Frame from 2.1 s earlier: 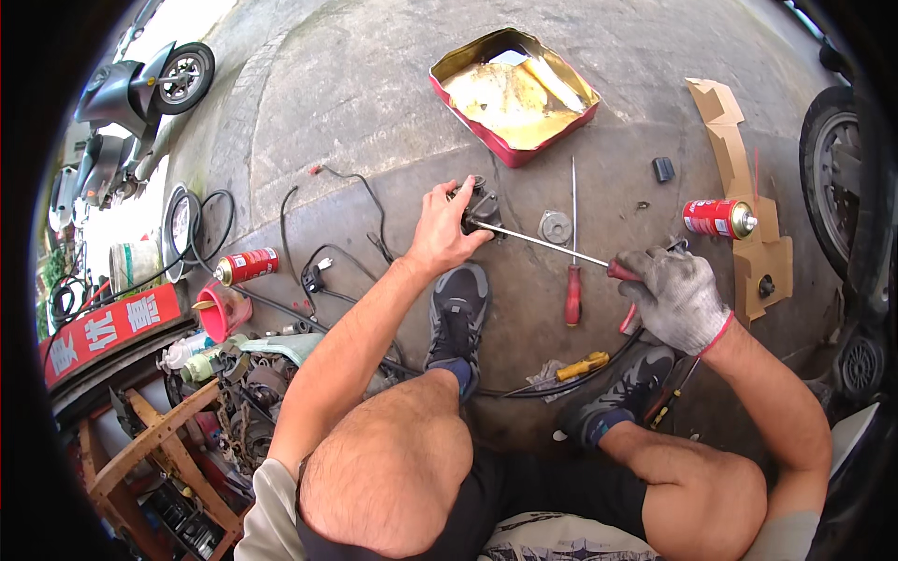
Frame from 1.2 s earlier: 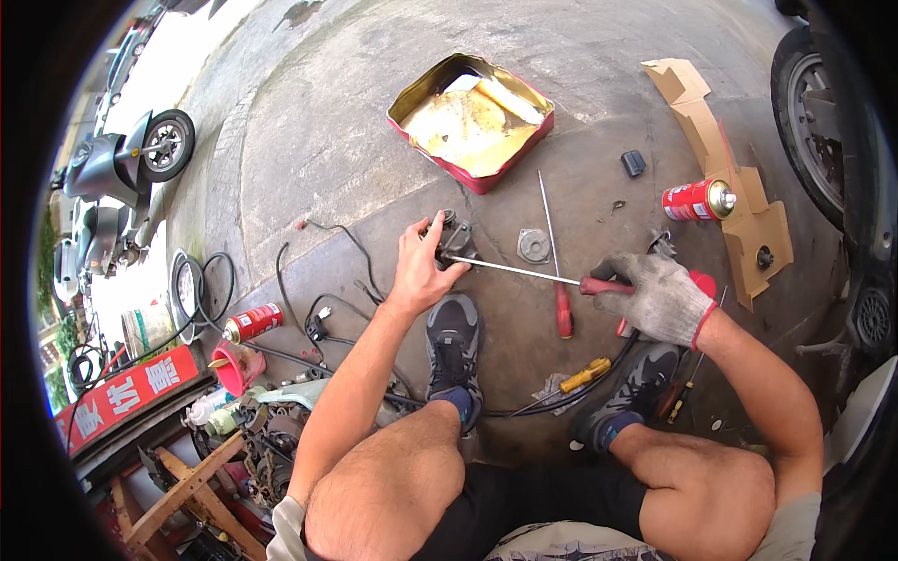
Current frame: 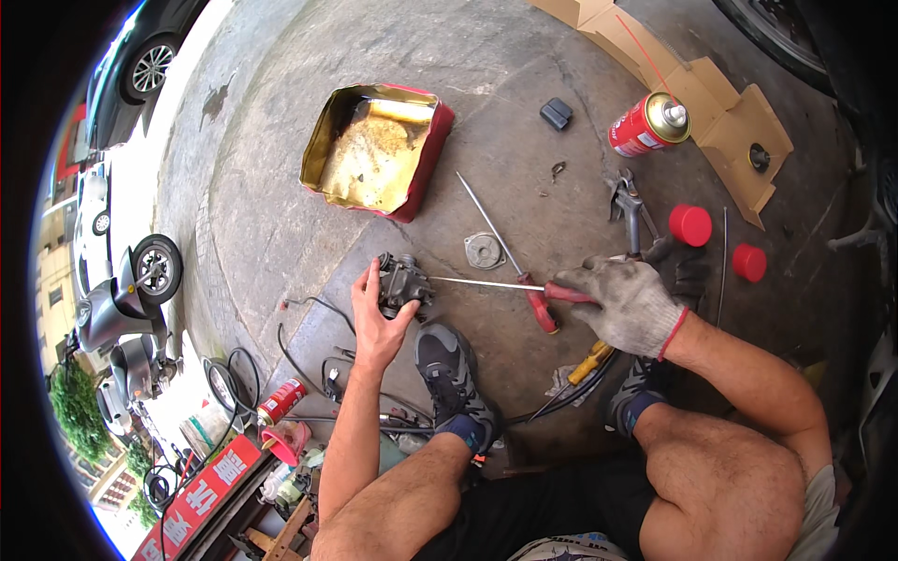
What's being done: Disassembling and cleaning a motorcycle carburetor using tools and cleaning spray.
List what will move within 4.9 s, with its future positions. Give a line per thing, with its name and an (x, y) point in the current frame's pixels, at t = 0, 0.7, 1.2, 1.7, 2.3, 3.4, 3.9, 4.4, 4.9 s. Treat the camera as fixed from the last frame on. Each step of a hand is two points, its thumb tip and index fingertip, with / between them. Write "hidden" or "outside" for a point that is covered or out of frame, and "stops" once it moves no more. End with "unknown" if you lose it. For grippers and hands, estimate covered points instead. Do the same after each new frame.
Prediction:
long red-handled screwdriver: (516, 286) (511, 276) (506, 277) (514, 274) (512, 275) (494, 266) (497, 267) (496, 267) (491, 250)
right hand: (573, 311)/(563, 277) (573, 286)/(557, 270) (565, 280)/(558, 261) (569, 289)/(557, 268) (582, 280)/(561, 263) (566, 286)/(557, 256) (571, 286)/(557, 254) (569, 282)/(558, 254) (562, 251)/(560, 231)

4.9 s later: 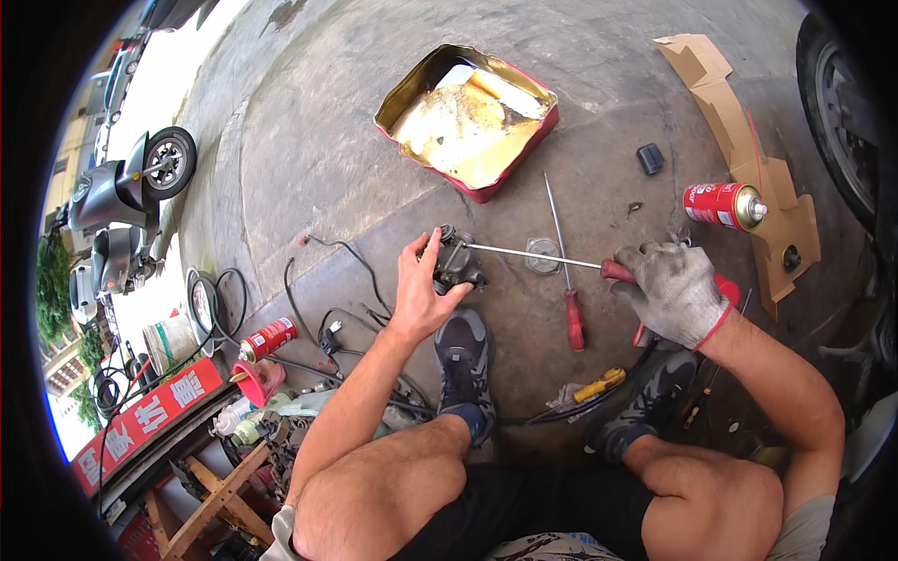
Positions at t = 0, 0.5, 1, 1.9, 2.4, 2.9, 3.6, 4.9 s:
long red-handled screwdriver: (561, 259) (562, 257) (559, 265) (573, 285) (566, 265) stops
black diaphragm slide with needle and yellow ring: (790, 258) (790, 258) (790, 258) (790, 258) (790, 258) (790, 258) (783, 252) (640, 334)
left hand: (463, 289)/(436, 229) (465, 286)/(436, 227) (463, 288)/(435, 229) (524, 350)/(542, 322) (576, 365)/(575, 358) (555, 349)/(565, 339) (548, 347)/(557, 334) (589, 349)/(597, 330)
right hand: (627, 284)/(629, 265) (626, 280)/(626, 262) (616, 288)/(621, 273) (610, 346)/(619, 323) (597, 366)/(586, 365) (683, 323)/(680, 317) (777, 246)/(787, 248) (669, 321)/(627, 319)

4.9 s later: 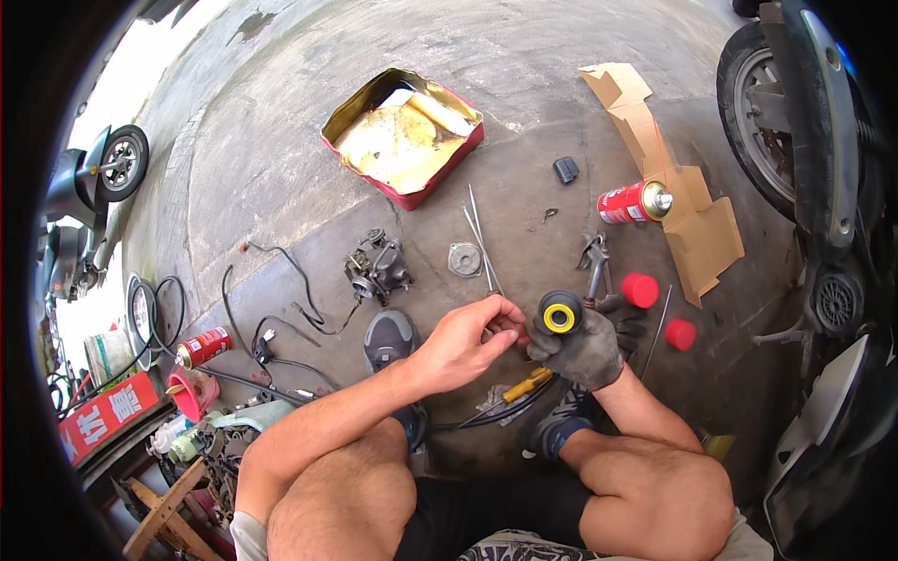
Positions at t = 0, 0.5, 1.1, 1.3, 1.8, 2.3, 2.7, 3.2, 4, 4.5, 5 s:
black diaphragm slide with needle and yellow ring: (558, 314) (529, 317) (520, 310) (509, 310) (500, 298) (488, 290) (499, 298) (502, 311) (502, 312) (505, 315) (499, 304)
left hand: (512, 335)/(518, 318) (525, 340)/(512, 303) (500, 314)/(511, 299) (486, 306)/(508, 294) (473, 304)/(500, 279) (467, 301)/(488, 279) (478, 307)/(497, 276) (483, 314)/(509, 297) (483, 314)/(506, 296) (484, 315)/(509, 301) (479, 307)/(505, 295)
right hand: (587, 306)/(546, 307) (547, 316)/(519, 309) (528, 324)/(532, 298) (521, 323)/(522, 296) (512, 353)/(502, 312) (555, 323)/(551, 297) (519, 315)/(525, 303) (524, 302)/(522, 300) (515, 312)/(517, 312) (536, 303)/(534, 297) (523, 345)/(515, 320)

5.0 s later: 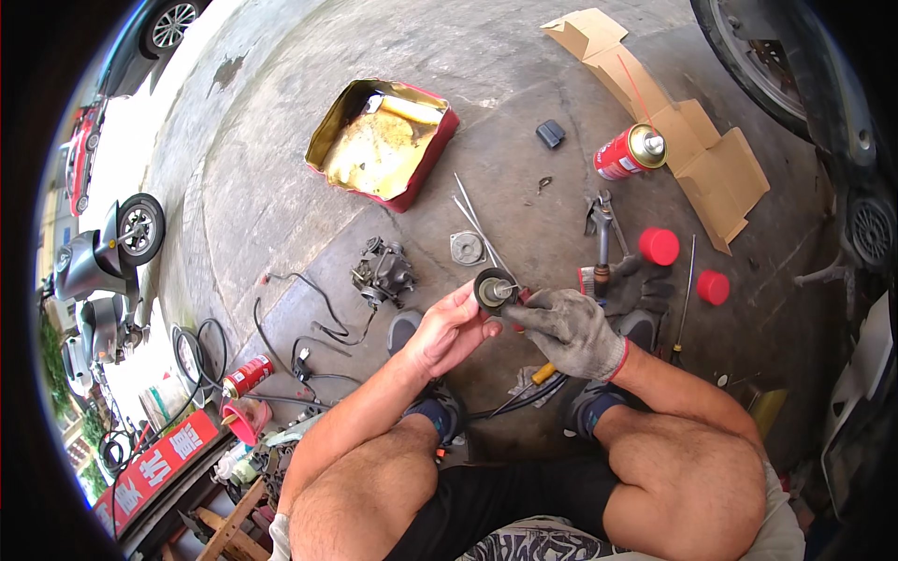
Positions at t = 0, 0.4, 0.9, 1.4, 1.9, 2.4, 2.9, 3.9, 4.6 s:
black diaphragm slide with needle and yellow ring: (495, 290) (492, 292) (481, 291) (359, 249) (300, 265) (302, 275) (303, 285) (352, 289) (387, 293)
air blow gun on black hose: (602, 227) (602, 227) (598, 222) (602, 219) (315, 266) (312, 285) (295, 302) (516, 191) (497, 202)
left hand: (474, 298)/(505, 279) (472, 296)/(502, 293) (469, 291)/(493, 298) (339, 257)/(365, 248) (290, 276)/(302, 261) (290, 288)/(302, 274) (292, 295)/(305, 282) (333, 296)/(356, 286) (355, 293)/(381, 282)
right hand: (533, 327)/(516, 304) (538, 321)/(517, 300) (587, 253)/(590, 218) (588, 237)/(592, 218) (335, 284)/(341, 257) (331, 293)/(333, 269) (320, 308)/(318, 281) (529, 189)/(536, 154) (391, 289)/(393, 268)

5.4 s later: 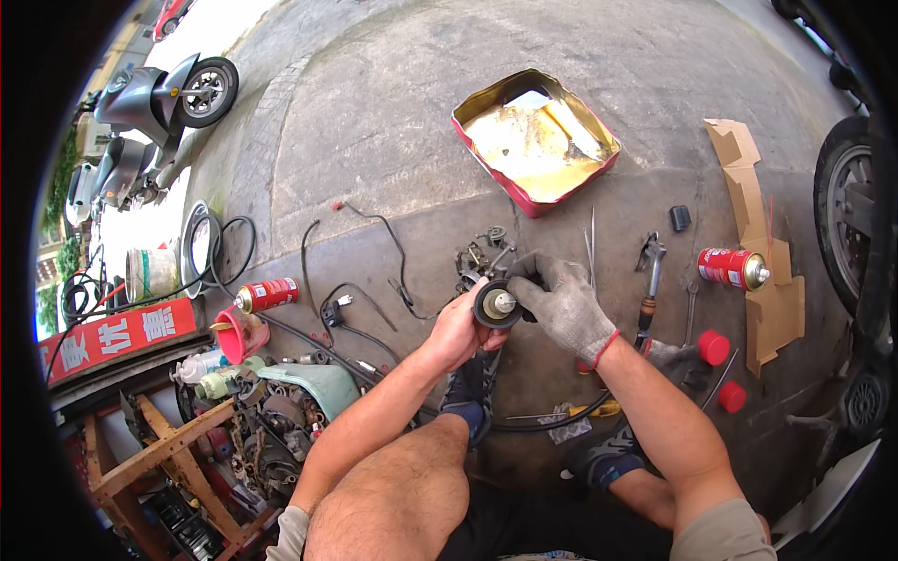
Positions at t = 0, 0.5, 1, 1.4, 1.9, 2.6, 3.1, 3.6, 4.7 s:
black diaphragm slide with needle and yellow ring: (498, 303) (500, 301) (505, 307) (508, 326) (512, 327) (517, 325) (519, 323) (470, 272) (441, 263)
air blow gun on black hose: (654, 265) (654, 265) (654, 265) (654, 265) (654, 265) (654, 265) (654, 265) (654, 259) (505, 277)
left hand: (477, 273)/(508, 306) (477, 277)/(507, 302) (483, 281)/(506, 309) (496, 289)/(514, 323) (495, 286)/(522, 328) (497, 290)/(523, 339) (495, 291)/(525, 331) (444, 264)/(480, 274) (420, 266)/(441, 255)
right hand: (518, 286)/(518, 272) (521, 287)/(524, 282) (515, 298)/(521, 282) (514, 300)/(517, 290) (517, 306)/(521, 288) (531, 298)/(522, 287) (520, 304)/(521, 286) (658, 252)/(679, 237) (504, 303)/(505, 260)

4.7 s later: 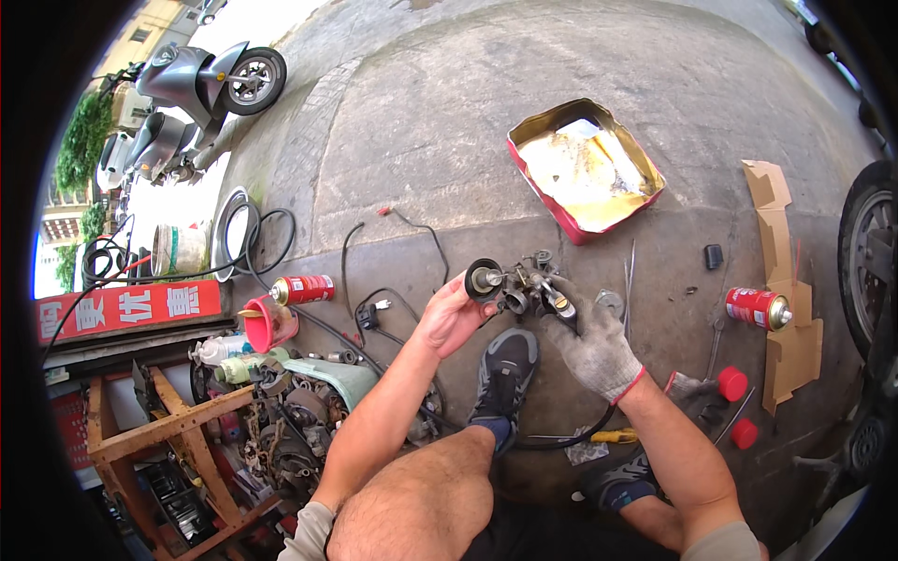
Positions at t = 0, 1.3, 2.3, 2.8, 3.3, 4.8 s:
grey metal carburetor: (530, 283) (530, 283) (532, 284) (524, 283) (548, 288) (680, 540)
black diaphragm slide with needle and yellow ring: (485, 279) (510, 287) (478, 266) (464, 260) (467, 249) outside
air blow gun on black hose: (556, 300) (681, 300) (681, 307) (681, 307) (681, 307) hidden
left hand: (465, 280)/(486, 271) (504, 303)/(499, 269) (467, 267)/(461, 249) (450, 261)/(450, 249) (442, 253)/(449, 242) outside/(685, 556)
right hand: (546, 324)/(551, 283) (687, 286)/(699, 267) (534, 307)/(573, 266) (520, 306)/(565, 263) (561, 298)/(576, 271) (722, 415)/(678, 389)

